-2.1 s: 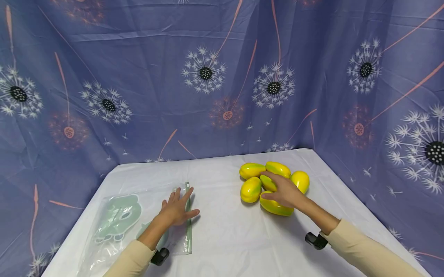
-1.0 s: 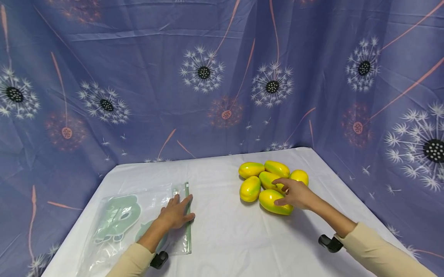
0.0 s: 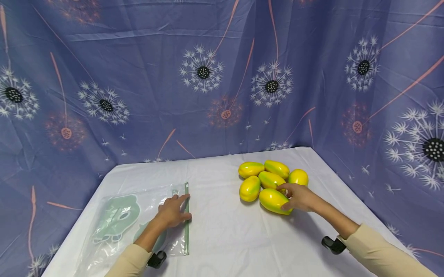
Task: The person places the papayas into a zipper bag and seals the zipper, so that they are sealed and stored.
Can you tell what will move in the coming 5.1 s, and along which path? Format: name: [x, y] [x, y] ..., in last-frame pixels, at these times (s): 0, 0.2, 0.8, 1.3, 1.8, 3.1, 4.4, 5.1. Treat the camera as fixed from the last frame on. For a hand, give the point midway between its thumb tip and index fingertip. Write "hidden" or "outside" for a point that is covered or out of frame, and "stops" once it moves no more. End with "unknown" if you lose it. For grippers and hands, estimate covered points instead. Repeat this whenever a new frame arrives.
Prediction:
clear zipper bag with green print: [136, 228] [136, 228] [136, 228] [136, 228] [136, 227] [155, 213] [171, 201] [173, 201]
yellow-green papaya: [275, 202] [276, 202] [276, 201] [275, 201] [275, 200] [263, 178] [226, 184] [225, 186]
left hand: [188, 207] [188, 207] [187, 205] [186, 205] [185, 207] [194, 197] [205, 185] [205, 185]
right hand: [281, 202] [281, 202] [281, 201] [281, 201] [281, 200] [266, 176] [229, 184] [228, 186]

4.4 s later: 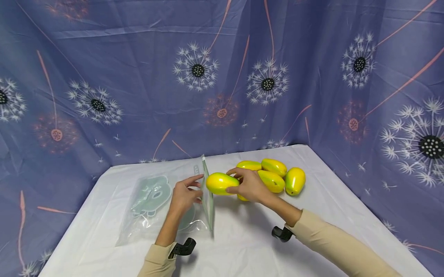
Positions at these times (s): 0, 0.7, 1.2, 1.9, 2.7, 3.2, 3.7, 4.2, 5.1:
yellow-green papaya: [223, 184] [221, 186] [220, 188] [215, 192] [212, 194] [211, 196] [209, 197] [204, 199] [200, 203]
right hand: [226, 184] [225, 187] [222, 188] [217, 192] [215, 192] [213, 193] [213, 192] [210, 194] [208, 196]

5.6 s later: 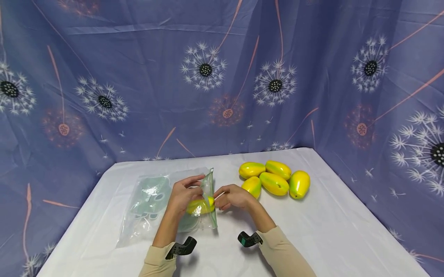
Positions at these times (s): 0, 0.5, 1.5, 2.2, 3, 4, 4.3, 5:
yellow-green papaya: [251, 189] [251, 189] [251, 189] [251, 191] [243, 193] [241, 195] [241, 195] [238, 191]
right hand: [214, 203] [213, 204] [257, 174] [256, 183] [247, 188] stops

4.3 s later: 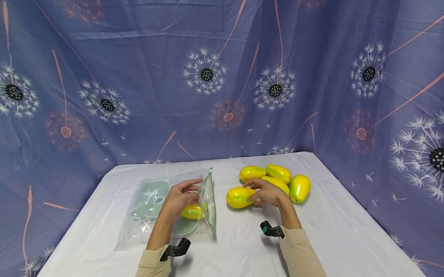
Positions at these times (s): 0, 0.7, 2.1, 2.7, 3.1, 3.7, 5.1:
yellow-green papaya: [241, 198] [238, 195] [226, 201] [222, 202] [217, 204] [210, 206] [205, 209]
right hand: [246, 195] [245, 193] [233, 197] [228, 198] [222, 200] [216, 202] [217, 206]

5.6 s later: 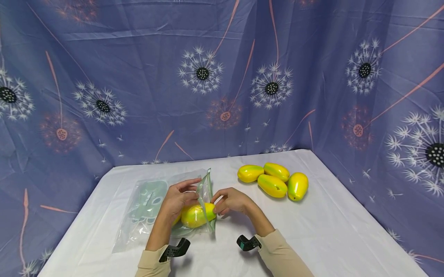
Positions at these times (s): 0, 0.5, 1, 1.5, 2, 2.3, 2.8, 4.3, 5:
yellow-green papaya: [198, 215] [193, 216] [193, 216] [188, 216] stops
right hand: [212, 210] [207, 213] [208, 212] [233, 188] [260, 178] [267, 175] [275, 176] [276, 185] [269, 179]

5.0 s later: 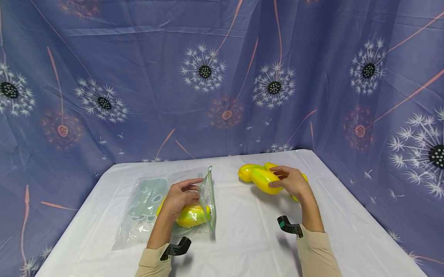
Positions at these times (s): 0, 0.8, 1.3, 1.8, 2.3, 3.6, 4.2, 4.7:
yellow-green papaya: [266, 181] [240, 191] [231, 203] [228, 209] [227, 210] [215, 212] stops
right hand: [271, 178] [245, 188] [235, 199] [232, 205] [231, 206] [216, 209] stops

